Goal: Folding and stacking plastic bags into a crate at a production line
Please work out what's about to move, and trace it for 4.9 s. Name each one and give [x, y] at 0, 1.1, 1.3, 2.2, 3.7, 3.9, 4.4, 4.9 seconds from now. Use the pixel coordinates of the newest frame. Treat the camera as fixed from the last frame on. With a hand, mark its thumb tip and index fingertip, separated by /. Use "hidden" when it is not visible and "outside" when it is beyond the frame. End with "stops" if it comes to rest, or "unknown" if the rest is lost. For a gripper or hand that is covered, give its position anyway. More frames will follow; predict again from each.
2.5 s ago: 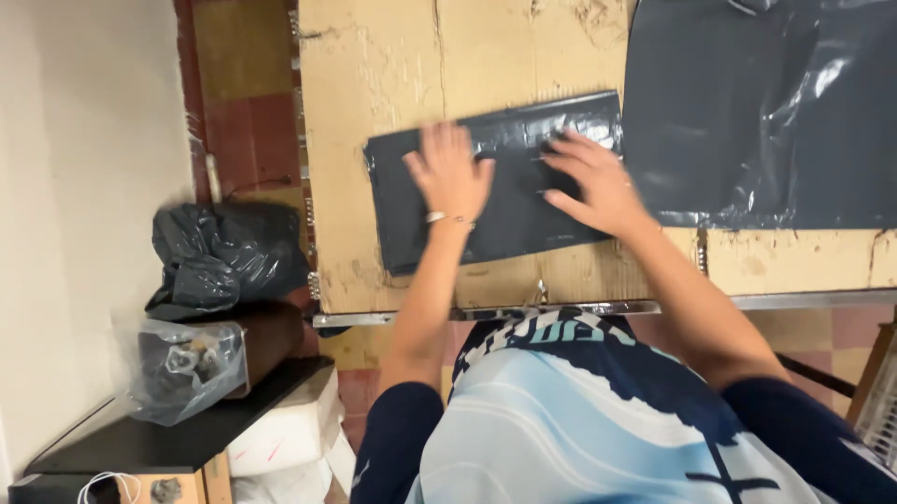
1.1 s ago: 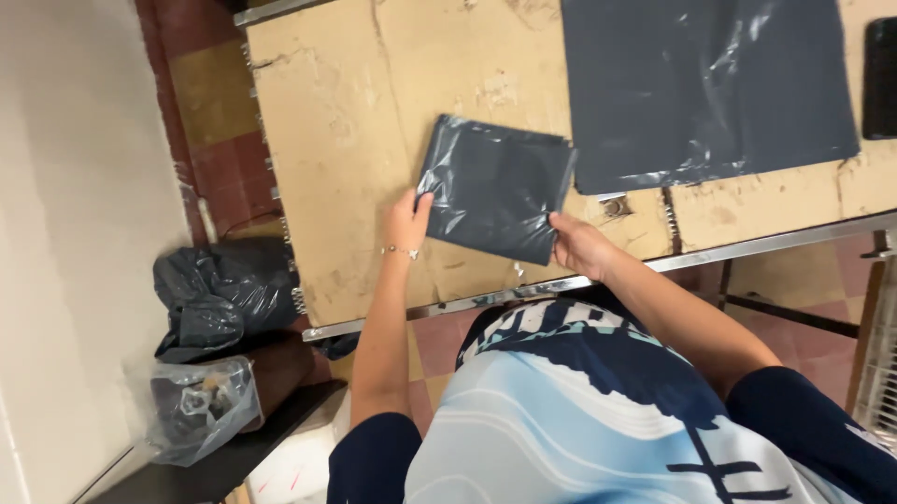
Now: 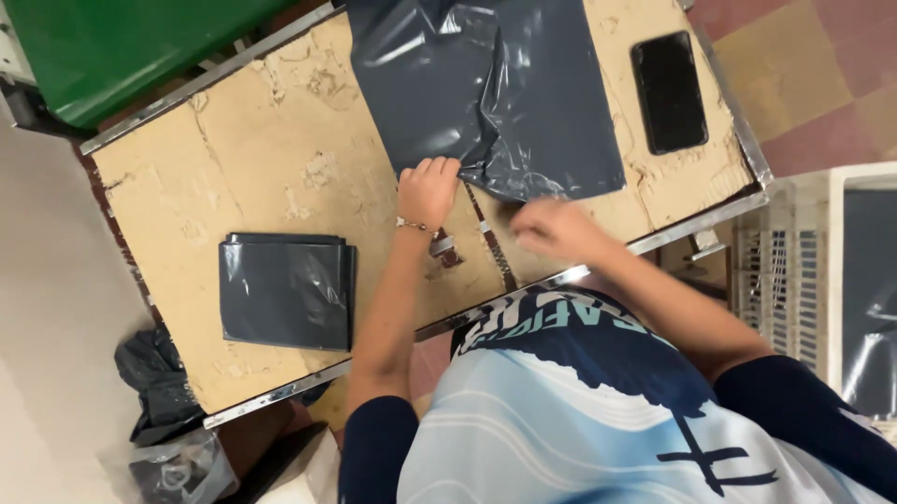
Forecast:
dark gray plastic bag bundle: [488, 91] [458, 104] [462, 107] [466, 99] [523, 185] [541, 194] [577, 166] [539, 237]
left hand: [457, 180]/[454, 174] [300, 117]/[332, 112] [364, 131]/[353, 156] [490, 132]/[473, 111] [525, 265]/[514, 261] [480, 146]/[499, 180] [511, 151]/[487, 143] [385, 286]/[386, 273]
right hand: [518, 234]/[519, 222] [533, 28]/[536, 28] [538, 30]/[549, 33] outside [526, 274]/[506, 257] [581, 259]/[572, 259] [613, 227]/[609, 229] [491, 236]/[503, 229]

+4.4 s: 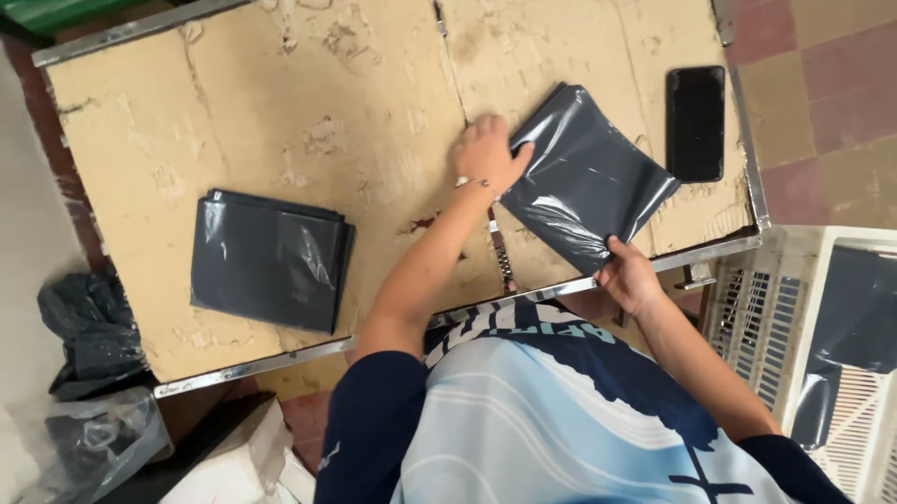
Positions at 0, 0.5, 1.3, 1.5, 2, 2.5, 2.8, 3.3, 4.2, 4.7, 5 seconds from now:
dark gray plastic bag bundle: [589, 176] [556, 243] [311, 234] [299, 249] [446, 335] [889, 329] [787, 295] [780, 294] [824, 314] [856, 357] [856, 357]
left hand: [530, 149]/[506, 136] [398, 275]/[400, 262] [237, 225]/[216, 223] [240, 226]/[225, 213] [460, 363]/[464, 361] [679, 370]/[678, 364] [691, 350]/[688, 342] [731, 346]/[727, 339] [616, 347]/[609, 339] [526, 346]/[521, 347] [424, 338]/[420, 335]
right hand: [610, 242]/[606, 243] [495, 232]/[507, 228] [329, 290]/[353, 276] [333, 280]/[353, 228] [521, 374]/[512, 325] outside [824, 336]/[810, 332] [813, 339]/[799, 334] [823, 300]/[861, 284] [840, 298]/[833, 297] [548, 240]/[548, 227]

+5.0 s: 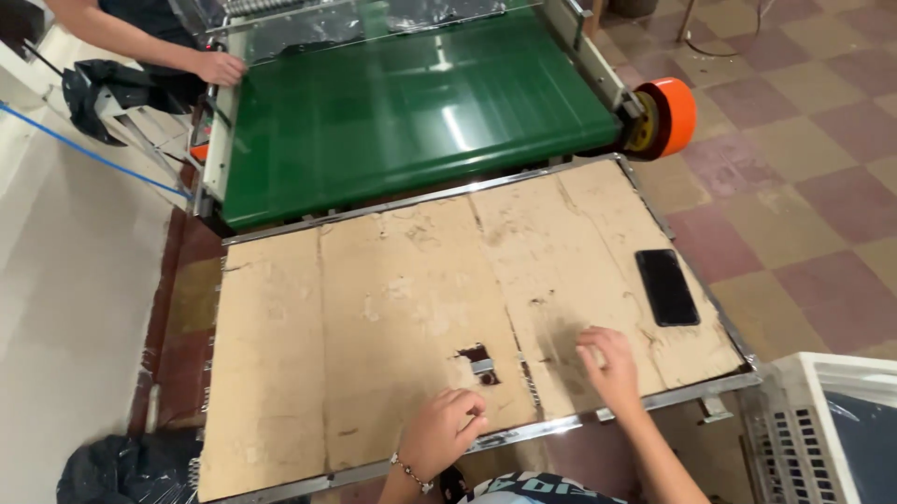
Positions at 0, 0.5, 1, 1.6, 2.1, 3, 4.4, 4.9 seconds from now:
dark gray plastic bag bundle: hidden hidden hidden [306, 98] [314, 157] [285, 266] [348, 294] [354, 291]
dark gray plastic bag bundle: hidden hidden hidden [462, 74] [495, 124] [514, 193] [545, 251] [545, 251]
left hand: [481, 420]/[478, 418] [384, 411]/[380, 410] [363, 324]/[366, 324] [348, 249]/[358, 252] [311, 249]/[328, 256] [253, 435]/[249, 446] [280, 408]/[275, 421] [377, 323]/[360, 300]
right hand: [579, 349]/[577, 341] [522, 353]/[538, 327] [530, 297]/[538, 287] [518, 223]/[507, 222] [512, 203]/[504, 208] [506, 275]/[514, 271] [429, 288]/[434, 282] [413, 249]/[430, 252]

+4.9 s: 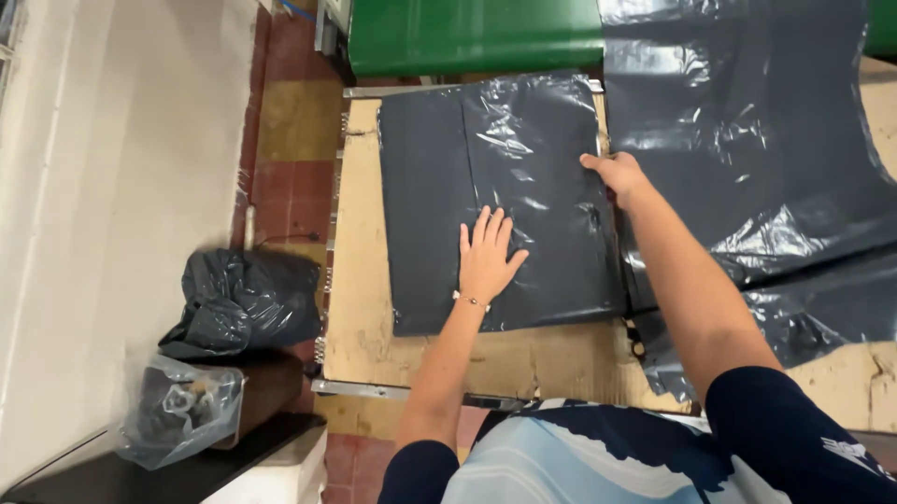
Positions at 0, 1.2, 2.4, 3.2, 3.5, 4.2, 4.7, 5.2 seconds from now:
dark gray plastic bag bundle: [498, 203] [491, 222] [504, 223] [510, 246] [504, 265] [517, 267] [531, 301] [492, 308]
dark gray plastic bag bundle: [757, 189] [757, 189] [757, 189] [757, 189] [757, 189] [757, 189] [757, 189] [706, 218]
left hand: [524, 255]/[509, 221] [373, 210]/[409, 208] [455, 195]/[465, 198] [391, 191]/[438, 200] [396, 219]/[399, 221] [446, 344]/[445, 319] [438, 275]/[458, 287] [505, 314]/[509, 271]
right hand: [579, 161]/[595, 166] [602, 276]/[589, 272] [543, 116]/[556, 98] [575, 193]/[579, 176] [610, 294]/[598, 289] [494, 341]/[494, 291] [542, 342]/[538, 353] [890, 295]/outside

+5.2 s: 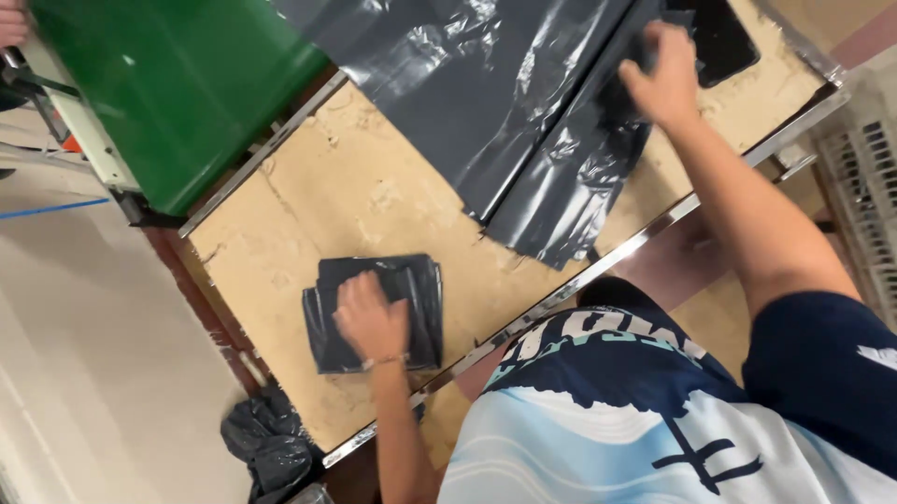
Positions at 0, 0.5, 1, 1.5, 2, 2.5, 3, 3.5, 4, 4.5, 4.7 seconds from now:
dark gray plastic bag bundle: [502, 105] [579, 30] [702, 27] [486, 5] outside outside [488, 23] [496, 35] [525, 71] [555, 114] [570, 112]
left hand: [402, 306]/[371, 275] [539, 217]/[534, 199] [543, 278]/[549, 289] [349, 132]/[365, 143] [450, 232]/[439, 239] [426, 198]/[418, 200] [522, 105]/[496, 86] [437, 141]/[448, 157] [482, 221]/[446, 204] [574, 258]/[567, 257] [608, 225]/[608, 224]
right hand: [620, 71]/[640, 38] [642, 35]/[644, 5] [845, 97]/[813, 90] outside [632, 80]/[643, 76] [617, 52]/[629, 30] outside [597, 75]/[607, 68] [652, 140]/[626, 120] [572, 255]/[553, 230] [606, 260]/[598, 243]

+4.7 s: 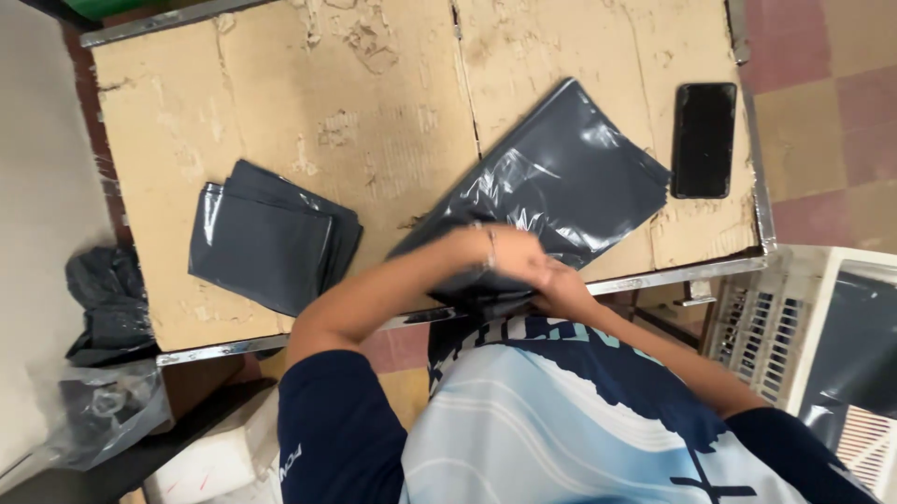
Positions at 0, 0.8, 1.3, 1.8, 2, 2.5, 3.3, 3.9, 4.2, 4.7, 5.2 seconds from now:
dark gray plastic bag bundle: [272, 238] [272, 238] [275, 247] [307, 236] [282, 242] hidden hidden hidden hidden hidden hidden
dark gray plastic bag bundle: [540, 196] [595, 199] [502, 228] [464, 260] [372, 254] [276, 232] [295, 240] [758, 313] outside [870, 372] hidden
left hand: [537, 270]/[539, 267] [557, 169]/[552, 148] [266, 215]/[237, 199] [245, 210]/[241, 207] [219, 221]/[208, 209] [224, 228]/[208, 219] [271, 197]/[258, 182] [519, 280]/[527, 259] [489, 235]/[493, 219] [342, 118]/[342, 119] [202, 14]/[247, 16]
right hand: [521, 295]/[522, 277] [616, 234]/[624, 233] [560, 224]/[568, 222] [519, 256]/[526, 251] [429, 265]/[436, 240] [328, 245]/[337, 224] [304, 279]/[313, 224] [772, 363]/[750, 366] outside [815, 301]/[857, 302] outside

